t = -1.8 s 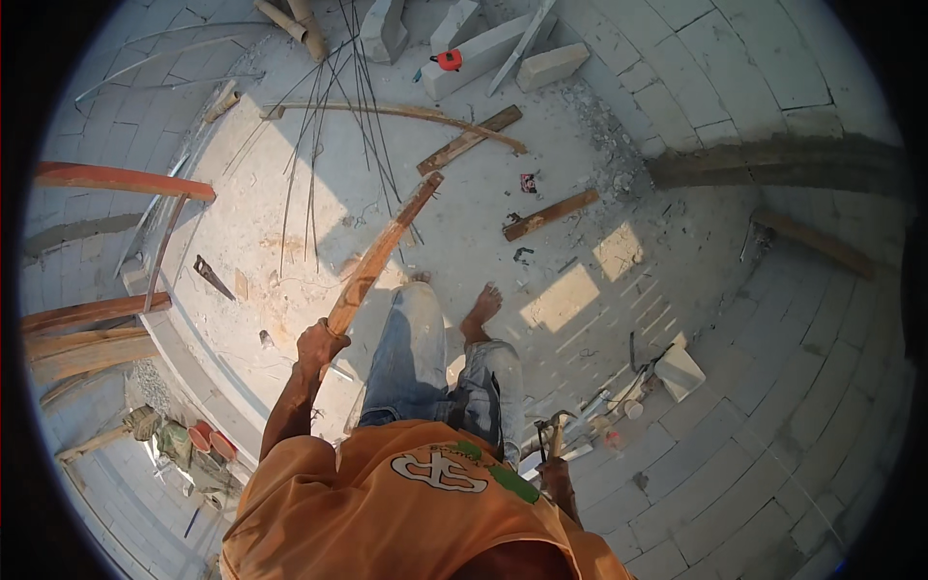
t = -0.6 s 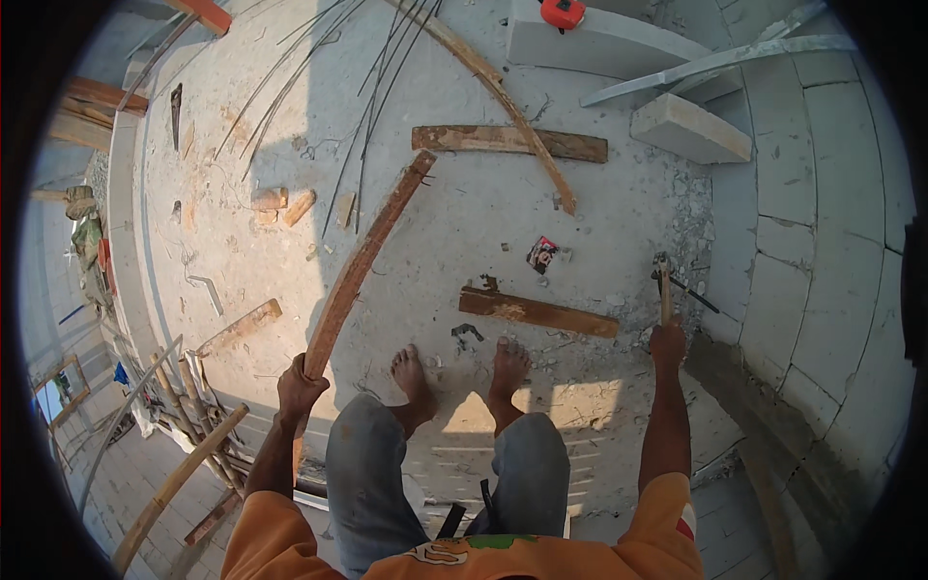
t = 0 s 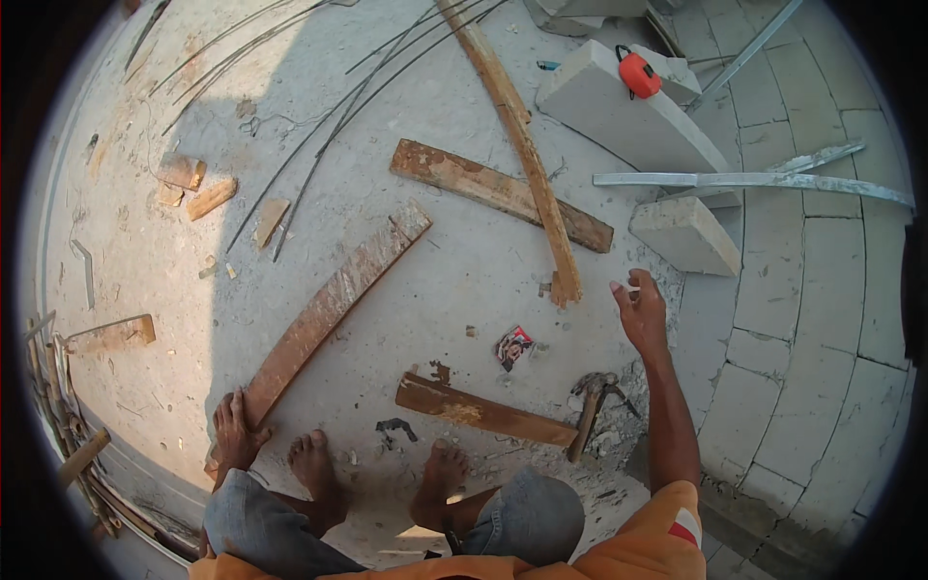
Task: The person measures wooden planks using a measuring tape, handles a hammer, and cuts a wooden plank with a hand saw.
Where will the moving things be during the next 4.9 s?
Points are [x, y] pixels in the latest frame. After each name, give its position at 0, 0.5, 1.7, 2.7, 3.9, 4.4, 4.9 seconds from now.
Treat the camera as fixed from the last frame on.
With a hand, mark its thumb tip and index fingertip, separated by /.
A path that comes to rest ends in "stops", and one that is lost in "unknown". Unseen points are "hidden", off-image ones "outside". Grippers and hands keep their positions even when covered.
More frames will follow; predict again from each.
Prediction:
long reddish-brown wooden plank: [319, 319] [299, 429] [255, 439] stops
pale weathered wooden plank: [109, 336] [109, 336] [111, 340] [232, 317] stops
red measuring tape: [638, 74] [638, 63] [570, 367] [271, 422] [274, 450] [276, 447] [275, 462]
left hand: [261, 431]/[231, 390] [252, 487]/[218, 479] [153, 350]/[140, 318] [276, 422]/[295, 367] [265, 408]/[320, 401] [289, 438]/[323, 408] [297, 467]/[311, 425]
right hand: [610, 291]/[629, 278] [633, 66]/[654, 59] [565, 341]/[577, 314] [290, 404]/[296, 375] [305, 442]/[297, 387] [316, 449]/[276, 402] [303, 469]/[295, 405]

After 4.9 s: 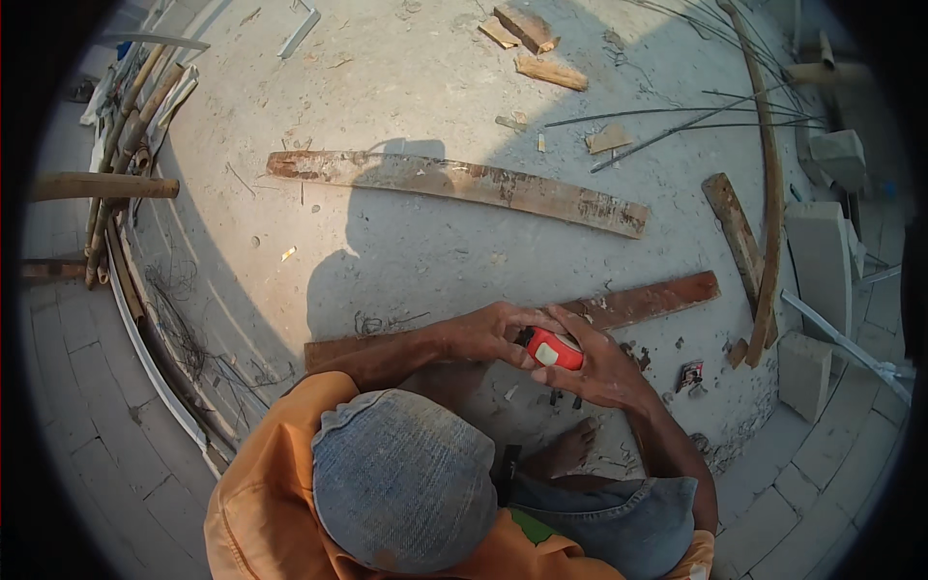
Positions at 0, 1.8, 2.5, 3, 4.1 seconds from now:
red measuring tape: [552, 351] [658, 271] [662, 253] [670, 258] [673, 376]
left hand: [541, 371]/[567, 338] [274, 160]/[277, 163] [273, 164]/[274, 171] [272, 164]/[272, 173] [228, 221]/[235, 215]
right hand: [542, 376]/[563, 308] [656, 284]/[653, 250] [656, 274]/[660, 233] [668, 276]/[665, 236] [664, 398]/[663, 356]

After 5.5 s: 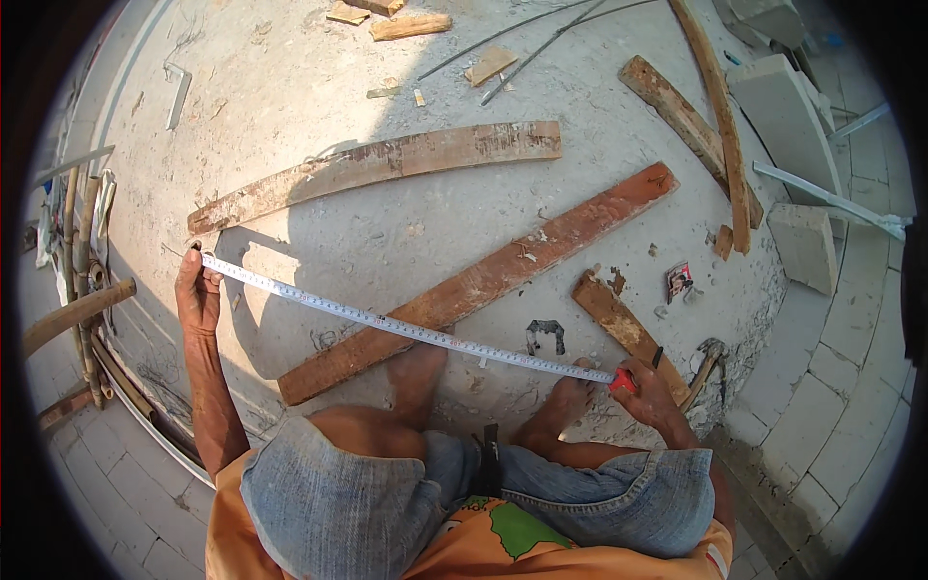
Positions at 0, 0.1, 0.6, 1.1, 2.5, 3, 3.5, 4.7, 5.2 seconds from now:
long reddish-brown wooden plank: [478, 286] [478, 286] [478, 286] [462, 281] [481, 272] [477, 248] [487, 224] stops
red measuring tape: [622, 383] [615, 380] [608, 359] [638, 353] [626, 321] [642, 337] [634, 339] [501, 337] [457, 326]
left hand: [195, 254]/[201, 244] [212, 251]/[219, 240] [379, 298]/[349, 251] [370, 343]/[368, 301] [363, 349]/[352, 301] [377, 313]/[377, 267] [368, 275]/[369, 249] [499, 280]/[520, 280] [495, 291]/[493, 310]
right hand: [617, 392]/[620, 369] [612, 387]/[612, 362] [602, 362]/[598, 345] [632, 343]/[625, 326] [620, 315]/[620, 296] [644, 319]/[633, 309] [630, 332]/[630, 315] [511, 299]/[500, 289] [594, 232]/[575, 243]

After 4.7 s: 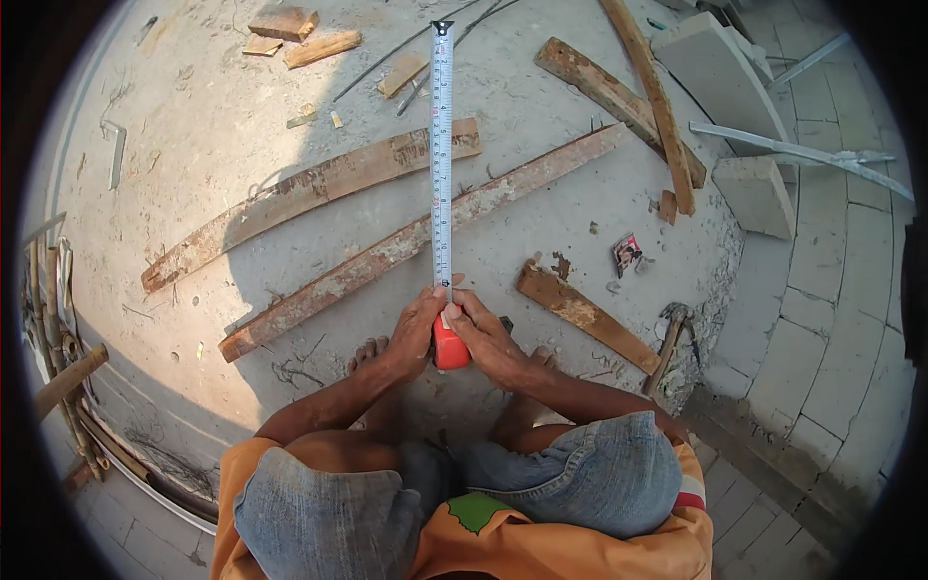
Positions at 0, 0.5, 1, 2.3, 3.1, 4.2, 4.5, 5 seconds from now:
long reddish-brown wooden plank: [413, 239] [413, 239] [413, 239] [382, 257] [366, 265] [375, 259] [364, 263] [368, 264]
red measuring tape: [451, 344] [405, 341] [287, 388] [286, 383] [230, 399] [243, 394] [244, 397] [253, 390]
left hand: [438, 288]/[462, 283] [436, 300]/[439, 319] [303, 341]/[304, 355] [291, 335]/[275, 338] [241, 354]/[223, 361] [253, 355]/[241, 342] [252, 355]/[240, 343] [251, 355]/[241, 351]
right hand: [452, 305]/[443, 297] [524, 225]/[508, 238] [576, 159]/[572, 169] [511, 192]/[532, 187] [441, 241]/[412, 221] [453, 236]/[411, 215] [345, 279]/[340, 246] [259, 331]/[263, 317]

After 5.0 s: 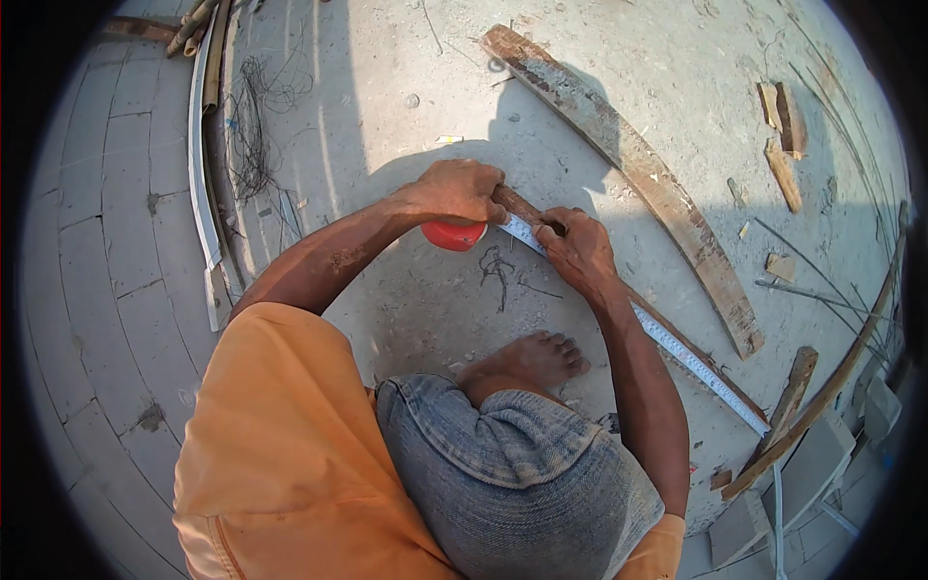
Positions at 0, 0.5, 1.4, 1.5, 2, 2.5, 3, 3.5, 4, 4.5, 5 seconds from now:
long reddish-brown wooden plank: [626, 294] [636, 298] [638, 313] [632, 311] [628, 310] [630, 312] [626, 314] [627, 315] [624, 317] [615, 317] [612, 317]
red measuring tape: [454, 232] [457, 233] [446, 272] [439, 272] [431, 272] [433, 275] stops
left hand: [502, 221]/[486, 196] [502, 222]/[492, 193] [488, 259]/[486, 181] [481, 262]/[477, 183] [479, 262]/[475, 181] [481, 264]/[475, 184] [481, 265]/[477, 186] [481, 266]/[481, 185] [484, 265]/[484, 185] stops
right hand: [542, 228]/[547, 216] [542, 228]/[545, 226] [551, 229]/[555, 228] [545, 227]/[549, 226] [537, 231]/[549, 226] [534, 237]/[553, 227] [534, 243]/[555, 228] [542, 233]/[552, 227] [533, 246]/[554, 230] [539, 236]/[552, 228] [537, 238]/[550, 232]

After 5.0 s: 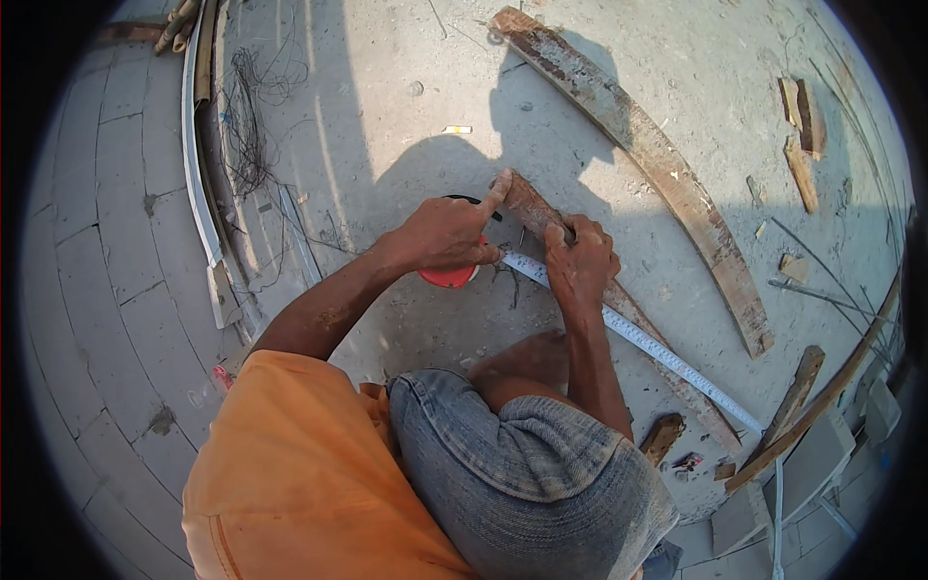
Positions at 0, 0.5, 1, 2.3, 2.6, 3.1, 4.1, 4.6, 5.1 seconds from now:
long reddish-brown wooden plank: [624, 307] [631, 316] [624, 295] [624, 295] [624, 295] [627, 293] [630, 286] [630, 283] [615, 284]
red measuring tape: [450, 271] [447, 266] [458, 325] [657, 443] [674, 465] [674, 456] [672, 515] [675, 489] [687, 484]
left hand: [497, 260]/[498, 173] [492, 255]/[498, 171] [508, 317]/[508, 304] [695, 430]/[690, 421] [601, 298]/[590, 287] [549, 208]/[554, 216] [567, 337]/[573, 319] [556, 339]/[571, 315] [537, 236]/[537, 231]
right hand: [551, 234]/[565, 227] [576, 244]/[594, 221] [619, 387]/[645, 356] [665, 445]/[696, 412] [676, 470]/[710, 435] [671, 458]/[705, 431] [681, 510]/[689, 509] [695, 483]/[692, 481] [703, 480]/[704, 504]

